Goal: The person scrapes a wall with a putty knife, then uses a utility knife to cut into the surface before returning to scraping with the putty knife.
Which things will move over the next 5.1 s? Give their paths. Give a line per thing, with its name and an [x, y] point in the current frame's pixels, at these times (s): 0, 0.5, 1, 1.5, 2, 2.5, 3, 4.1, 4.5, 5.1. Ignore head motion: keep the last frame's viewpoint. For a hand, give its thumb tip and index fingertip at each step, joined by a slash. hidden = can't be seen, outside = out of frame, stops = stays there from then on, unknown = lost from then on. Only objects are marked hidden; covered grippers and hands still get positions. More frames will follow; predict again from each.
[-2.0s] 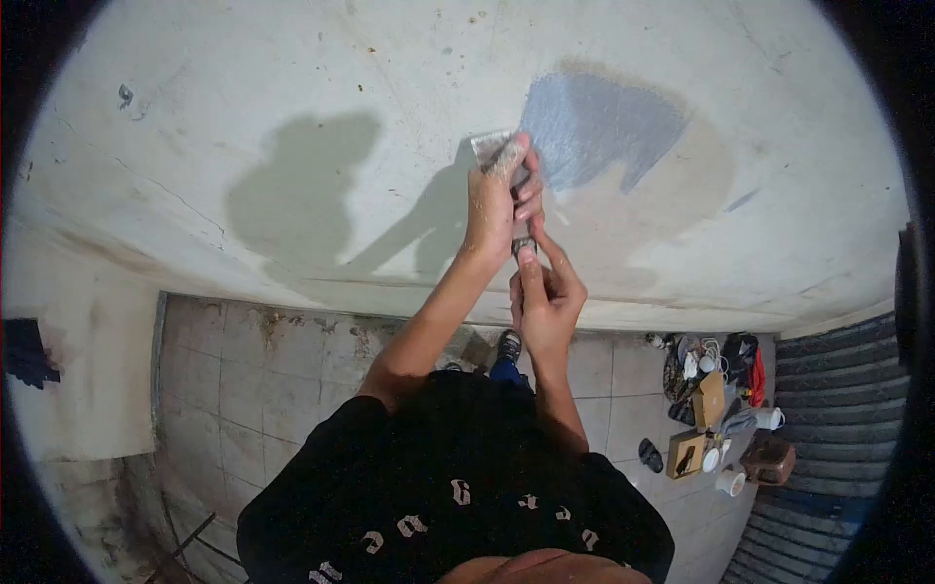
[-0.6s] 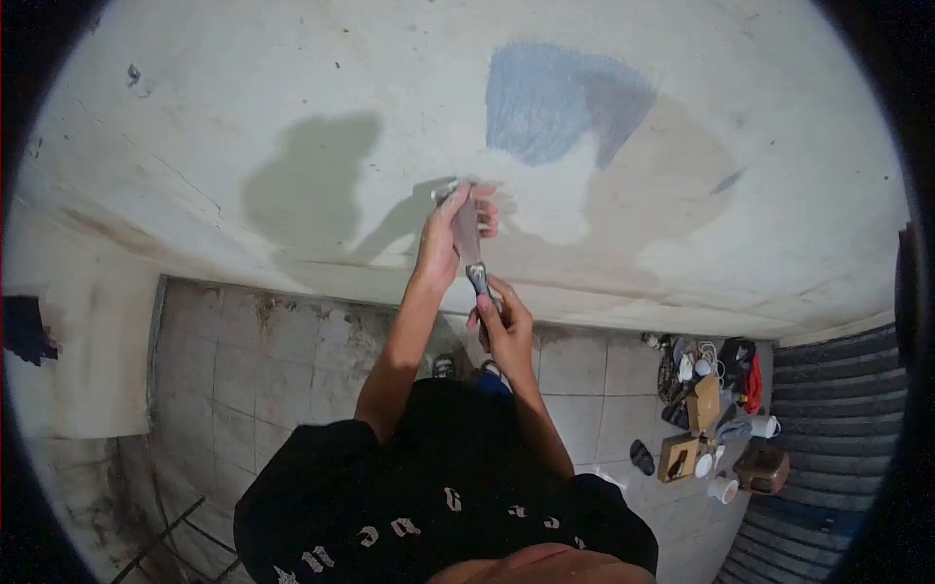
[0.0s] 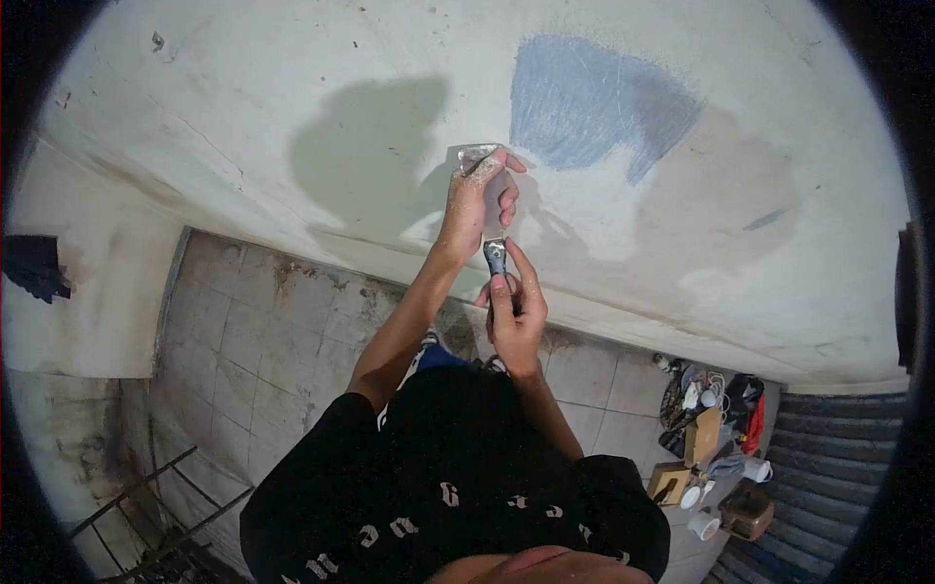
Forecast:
metal putty knife with dark handle: [494, 237] [493, 233] [492, 233] [494, 233] [495, 232] [496, 231] [492, 221] [495, 232] [491, 211] [493, 233]
left hand: [499, 149]/[518, 171] [507, 148]/[522, 177] [510, 149]/[523, 176] [511, 149]/[526, 178] [511, 151]/[523, 178] [511, 149]/[520, 176] [506, 132]/[518, 164] [510, 149]/[523, 178] [504, 121]/[518, 155] [508, 148]/[520, 179]
right hand: [496, 280]/[509, 244] [491, 268]/[507, 241] [490, 266]/[507, 242] [490, 270]/[509, 245] [491, 270]/[508, 245] [492, 269]/[508, 246] [487, 259]/[503, 237] [492, 270]/[506, 249] [490, 249]/[507, 227] [491, 266]/[506, 244]

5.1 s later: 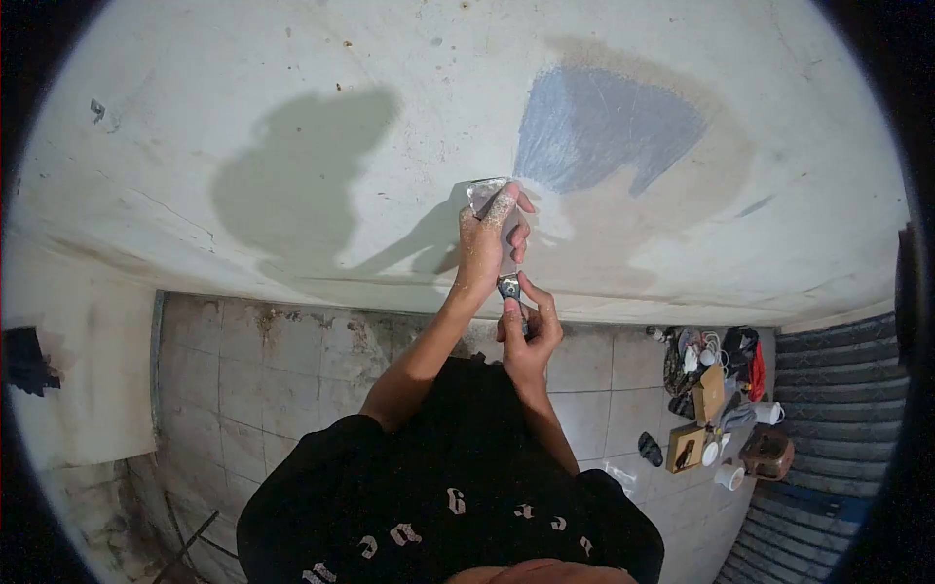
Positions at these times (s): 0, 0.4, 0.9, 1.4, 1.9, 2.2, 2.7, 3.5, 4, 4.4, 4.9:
left hand: [513, 184]/[528, 213] [513, 184]/[525, 213] [515, 166]/[526, 198] [514, 177]/[527, 207] [518, 168]/[528, 201] [518, 169]/[525, 202] [516, 168]/[524, 201] [519, 166]/[526, 202] [520, 158]/[529, 196] [517, 158]/[526, 195] [515, 153]/[524, 188]

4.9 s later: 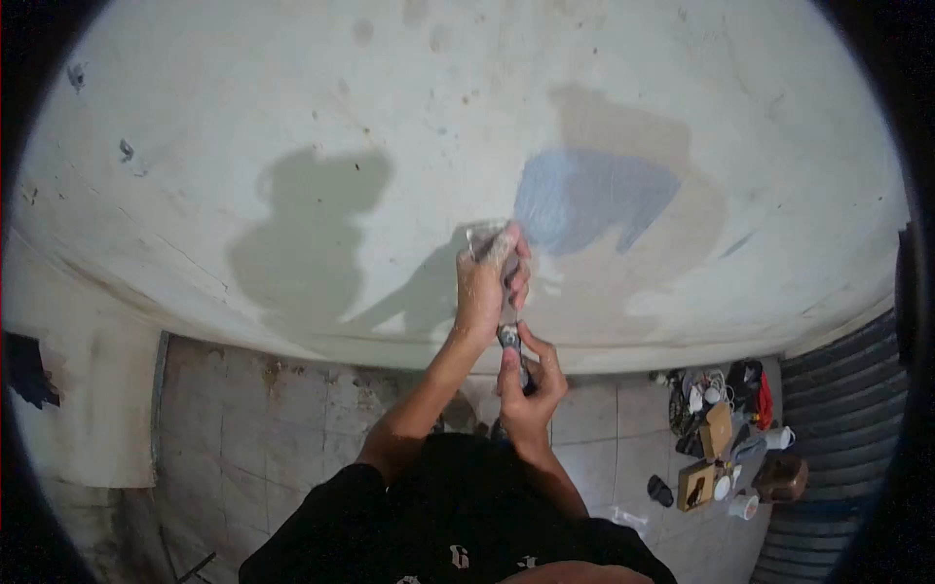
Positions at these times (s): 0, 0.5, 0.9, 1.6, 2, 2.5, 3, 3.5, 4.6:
metal putty knife with dark handle: [507, 317] [513, 323] [509, 307] [506, 309] [508, 317] [511, 311] [517, 322] [514, 394] [514, 328]
left hand: [513, 225]/[522, 256] [521, 235]/[528, 267] [511, 224]/[523, 258] [517, 215]/[524, 248] [519, 224]/[525, 255] [520, 213]/[526, 244] [515, 230]/[527, 258] [481, 375]/[485, 376] [509, 254]/[529, 269]
right hand: [505, 354]/[517, 328] [508, 358]/[521, 333] [504, 356]/[515, 330] [506, 342]/[520, 316] [507, 346]/[521, 320] [514, 340]/[525, 313] [515, 348]/[526, 320] [527, 412]/[523, 411] [515, 355]/[523, 328]

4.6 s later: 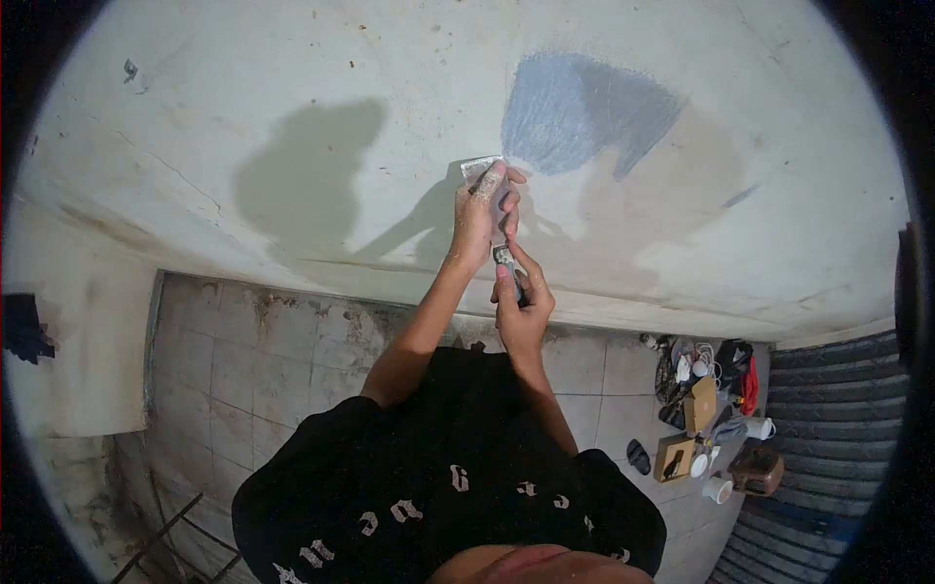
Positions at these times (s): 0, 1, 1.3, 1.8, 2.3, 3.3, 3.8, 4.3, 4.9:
metal putty knife with dark handle: [500, 241] [506, 194] [495, 224] [492, 208] [483, 216] [486, 214] [492, 206] [493, 204] [492, 212]
left hand: [499, 163]/[520, 182] [513, 93]/[529, 122] [505, 135]/[518, 162] [507, 107]/[518, 138] [502, 120]/[512, 151] [498, 115]/[509, 147] [505, 108]/[518, 142] [511, 103]/[520, 135] [507, 111]/[515, 142]
right hand: [499, 270]/[510, 244] [503, 226]/[521, 196] [494, 250]/[507, 225] [489, 243]/[502, 217] [482, 248]/[499, 224] [483, 248]/[496, 226] [490, 241]/[505, 215] stops

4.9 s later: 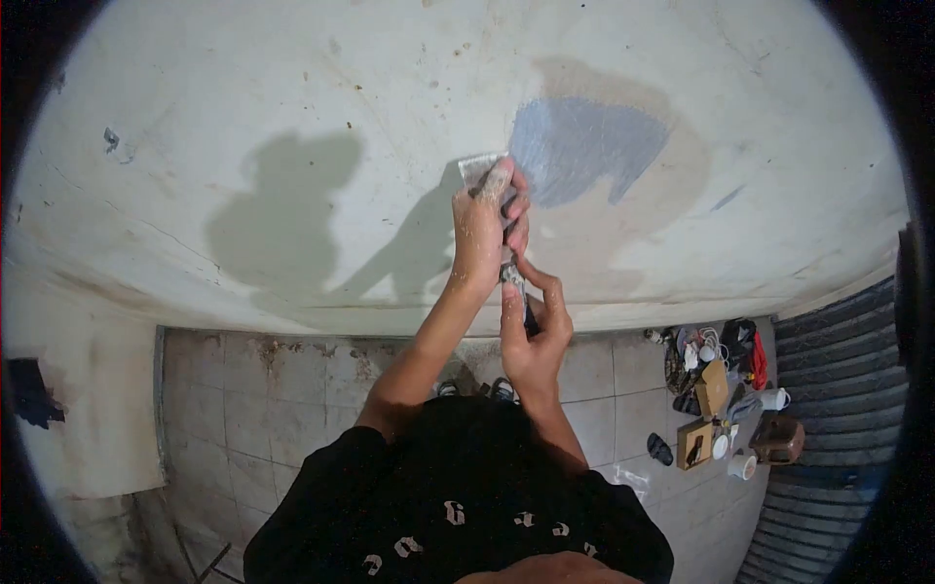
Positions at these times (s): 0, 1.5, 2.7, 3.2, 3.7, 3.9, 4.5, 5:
metal putty knife with dark handle: [507, 258] [512, 244] [507, 255] [507, 255] [507, 243] stops
left hand: [510, 159]/[521, 187] [508, 143]/[523, 176] [507, 152]/[521, 182] [506, 158]/[519, 190] [513, 140]/[525, 175] [519, 131]/[531, 165] stops

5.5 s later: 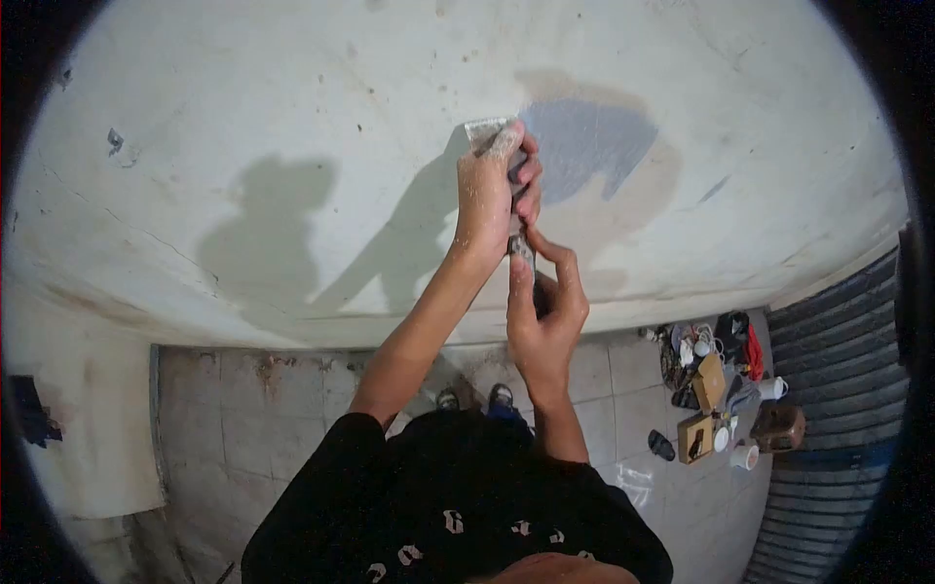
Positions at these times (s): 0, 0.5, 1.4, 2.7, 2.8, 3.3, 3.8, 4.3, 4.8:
metal putty knife with dark handle: [517, 229] [520, 216] [437, 316] [414, 365] [414, 365] [416, 371] [425, 382] [504, 315] [554, 275]
left hand: [517, 124]/[529, 154] [523, 104]/[537, 138] [435, 236]/[445, 258] [407, 299]/[415, 314] [408, 300]/[416, 316] [411, 306]/[418, 322] [428, 319]/[432, 332] [513, 241]/[519, 260] [560, 207]/[568, 223]
right hand: [519, 261]/[530, 236] [520, 259]/[530, 236] [591, 375]/[605, 350] unknown

